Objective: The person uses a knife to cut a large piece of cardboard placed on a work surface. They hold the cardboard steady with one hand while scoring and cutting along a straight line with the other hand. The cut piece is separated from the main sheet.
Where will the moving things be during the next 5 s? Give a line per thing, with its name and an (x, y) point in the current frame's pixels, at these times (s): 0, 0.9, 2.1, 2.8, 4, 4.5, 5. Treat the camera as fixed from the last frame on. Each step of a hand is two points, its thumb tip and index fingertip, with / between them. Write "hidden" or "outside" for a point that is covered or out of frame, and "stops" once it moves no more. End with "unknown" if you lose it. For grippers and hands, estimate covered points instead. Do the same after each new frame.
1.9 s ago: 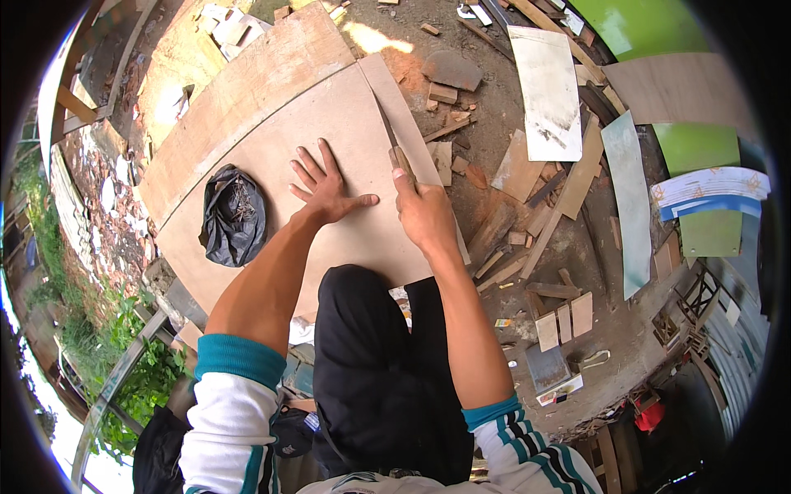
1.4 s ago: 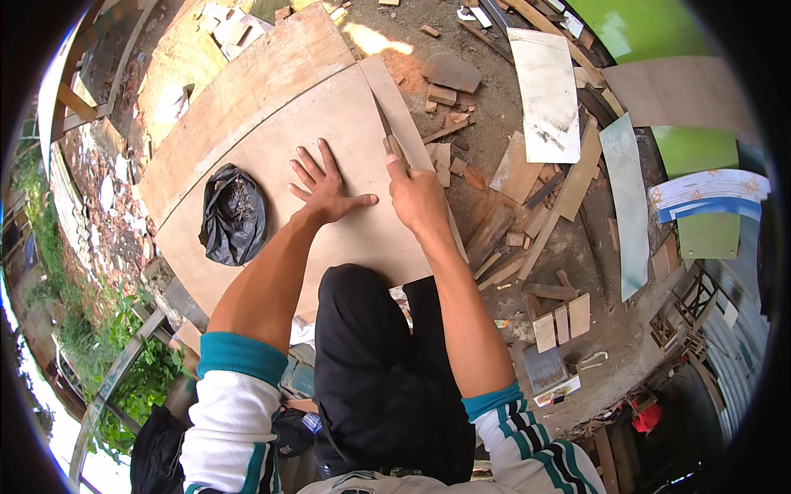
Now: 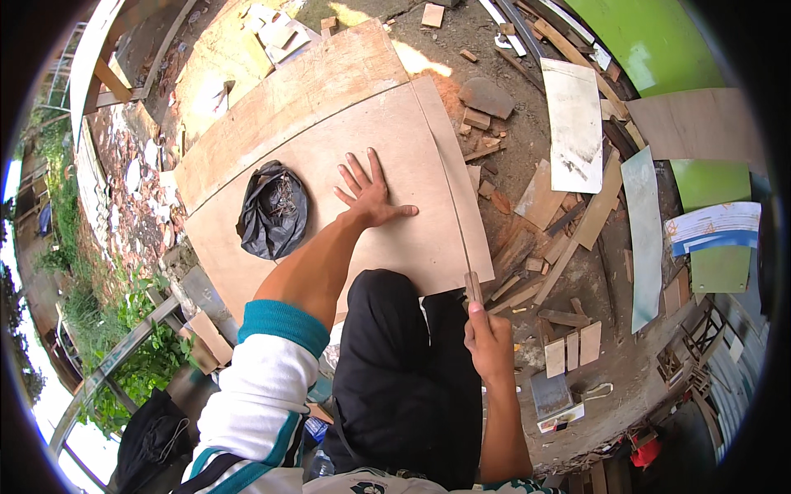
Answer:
long knife with wooden handle: (470, 267) (442, 162) (446, 190) (448, 172) (451, 150) (469, 242) (481, 307)
right hand: (473, 301)/(468, 337) (441, 184)/(443, 223) (444, 218)/(444, 243) (453, 200)/(463, 174) (450, 168)/(458, 144) (471, 289)/(483, 265) (484, 350)/(495, 322)

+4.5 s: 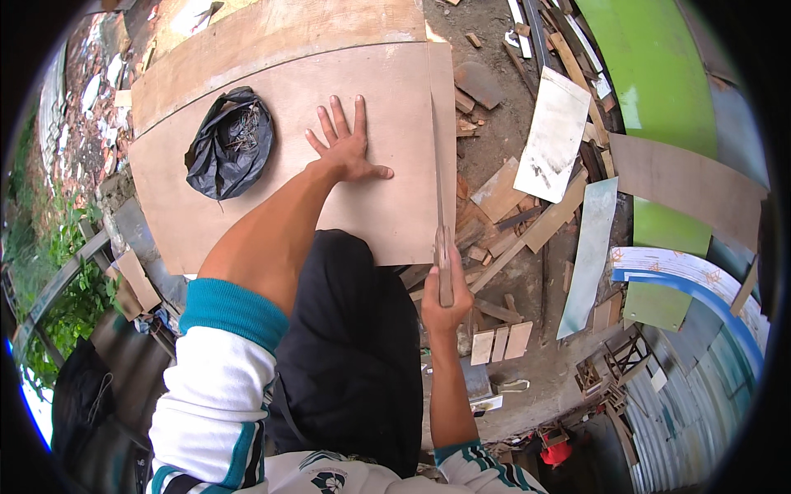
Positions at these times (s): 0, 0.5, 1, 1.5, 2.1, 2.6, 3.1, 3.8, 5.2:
long knife with wooden handle: (441, 220) (441, 290) (435, 231) (437, 157) (450, 212) (445, 286) (450, 277) (457, 240) (465, 227)
right hand: (435, 269)/(451, 247) (437, 335)/(455, 308) (429, 291)/(445, 258) (433, 203)/(451, 168) (447, 263)/(464, 234) (440, 338)/(457, 317) (446, 333)/(462, 309) (452, 285)/(474, 253) (471, 293)/(491, 252)

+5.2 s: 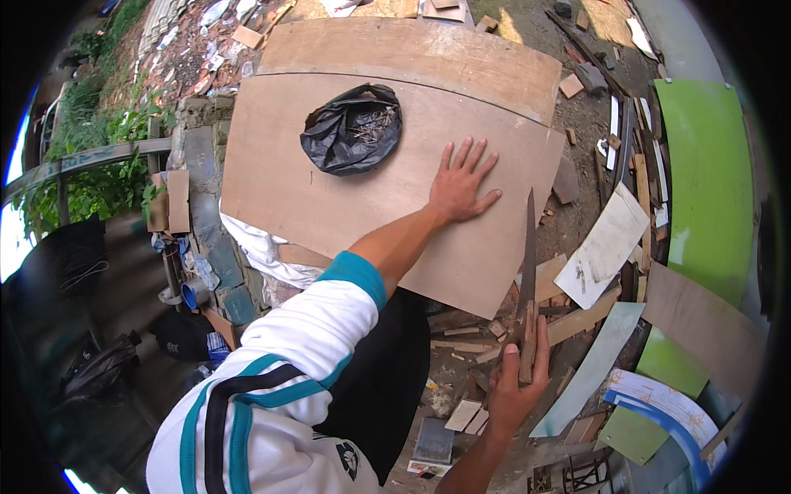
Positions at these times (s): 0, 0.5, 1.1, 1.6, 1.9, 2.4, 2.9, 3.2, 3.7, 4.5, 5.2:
long knife with wooden handle: (529, 289) (541, 209) (545, 254) (554, 243) (541, 221) (540, 222) (542, 206) (540, 248) (541, 251) (534, 211) (530, 267)
left hand: (499, 195)/(496, 153) (492, 195)/(493, 156) (509, 173)/(502, 150) (530, 164)/(541, 141) (534, 157)/(543, 135) (566, 145)/(538, 141) (568, 146)/(542, 143) (568, 143)/(541, 141) (564, 139)/(537, 137) (561, 144)/(537, 142) (564, 137)/(538, 136)
right hand: (513, 344)/(541, 317) (535, 230)/(545, 216) (531, 305)/(555, 277) (543, 293)/(561, 261) (531, 250)/(546, 227) (529, 257)/(547, 233) (535, 227)/(549, 212) (526, 287)/(550, 255) (518, 296)/(547, 259) (520, 247)/(537, 227) (508, 316)/(537, 276)

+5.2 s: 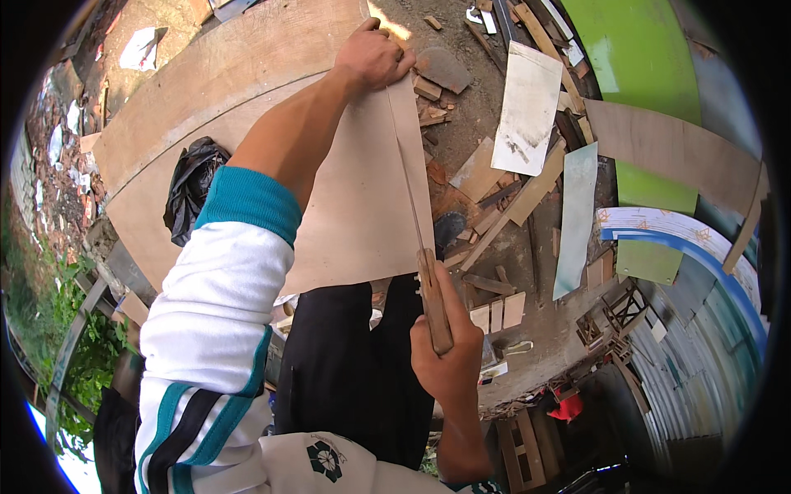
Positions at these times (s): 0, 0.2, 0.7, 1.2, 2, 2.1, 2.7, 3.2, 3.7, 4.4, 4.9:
long knife with wooden handle: (423, 247) (417, 213) (420, 233) (425, 266) (410, 218) (421, 287) (418, 289) (411, 285) (412, 279) (413, 273) (423, 285)
right hand: (423, 309)/(435, 252) (413, 272)/(428, 221) (421, 290)/(431, 238) (427, 322)/(439, 272) (411, 275)/(423, 232) (423, 341)/(437, 301) (422, 354)/(437, 316) (412, 344)/(428, 307) (406, 335)/(424, 298) (411, 327)/(427, 290) (425, 340)/(438, 303)

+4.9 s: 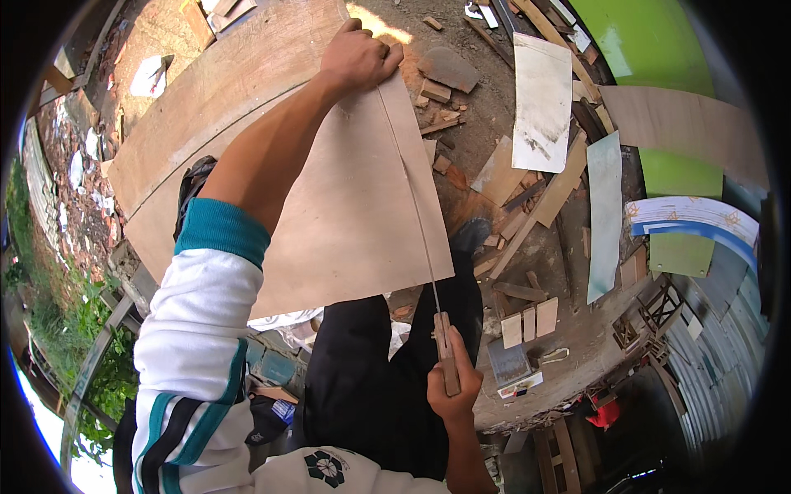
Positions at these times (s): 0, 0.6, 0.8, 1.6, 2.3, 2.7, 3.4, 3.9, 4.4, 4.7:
long knife with wooden handle: (436, 296) (440, 290) (416, 200) (446, 328) (432, 245) (427, 249) (424, 293) (439, 303) (443, 307) (433, 260)
left hand: (403, 50)/(378, 63) (406, 50)/(382, 62) (403, 45)/(378, 58) (401, 41)/(378, 51) (381, 200)/(363, 170) (380, 200)/(352, 172) stops
right hand: (440, 356)/(453, 316) (443, 343)/(453, 302) (424, 262)/(432, 219) (454, 388)/(463, 350) (441, 296)/(449, 252) (435, 293)/(443, 252) (440, 332)/(445, 296) (445, 334)/(454, 302) (449, 338)/(456, 305) (439, 298)/(446, 259)

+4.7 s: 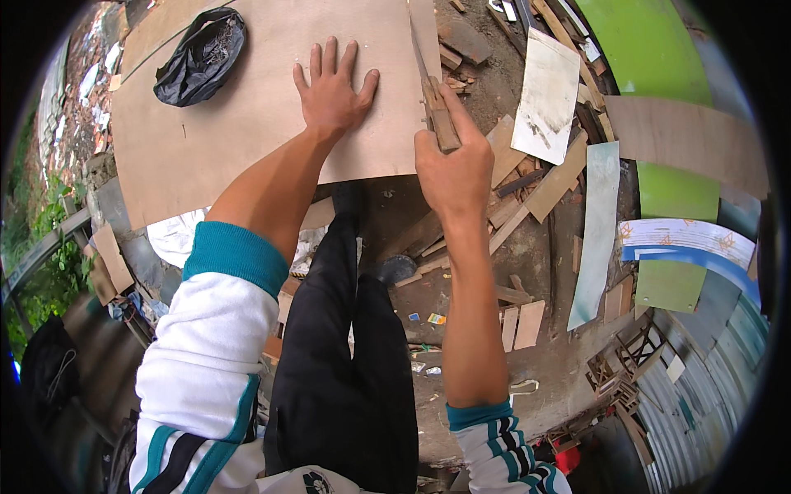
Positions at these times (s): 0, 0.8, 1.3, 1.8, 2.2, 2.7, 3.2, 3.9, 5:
long knife with wooden handle: (428, 83) (427, 139) (433, 169) (422, 130) (424, 48) (431, 51) (433, 60) (436, 72) (430, 135)
right hand: (430, 141)/(444, 96) (434, 194)/(448, 143) (429, 216)/(448, 162) (427, 189)/(444, 132) (418, 92)/(432, 58) (430, 89)/(444, 55) (436, 117)/(447, 79) (437, 120)/(453, 82) (431, 193)/(448, 142)

